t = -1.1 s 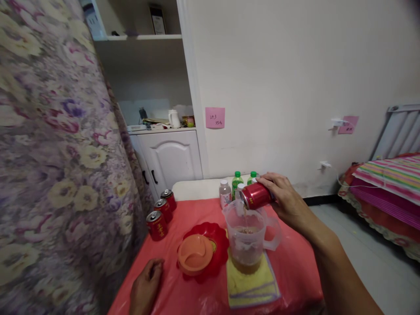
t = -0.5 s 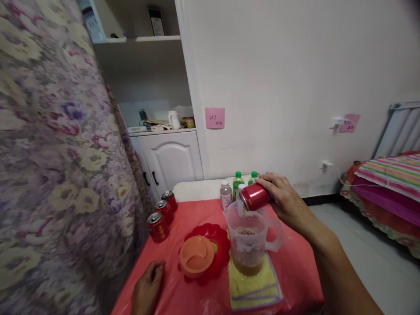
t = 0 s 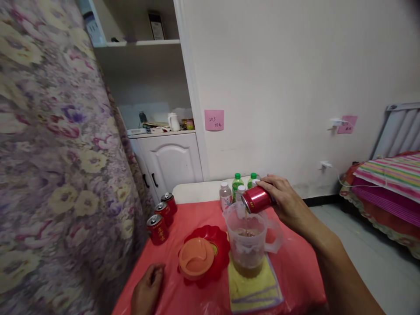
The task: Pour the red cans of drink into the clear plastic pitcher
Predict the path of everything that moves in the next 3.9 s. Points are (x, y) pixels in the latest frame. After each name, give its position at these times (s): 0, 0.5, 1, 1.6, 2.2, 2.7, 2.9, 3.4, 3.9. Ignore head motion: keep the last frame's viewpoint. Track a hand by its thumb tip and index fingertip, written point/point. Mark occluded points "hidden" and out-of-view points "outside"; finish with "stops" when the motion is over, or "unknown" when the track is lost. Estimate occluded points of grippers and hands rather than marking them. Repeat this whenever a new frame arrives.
red drink can: (257, 199) (256, 200) (253, 202) (253, 205) (253, 205) (254, 205) (254, 204) (249, 205) (245, 207)
right hand: (269, 195)/(255, 184) (268, 197)/(254, 185) (268, 198)/(252, 188) (268, 199)/(250, 189) (269, 200)/(249, 190) (269, 199)/(249, 191) (268, 198)/(248, 190) (263, 198)/(242, 192) (260, 202)/(238, 196)

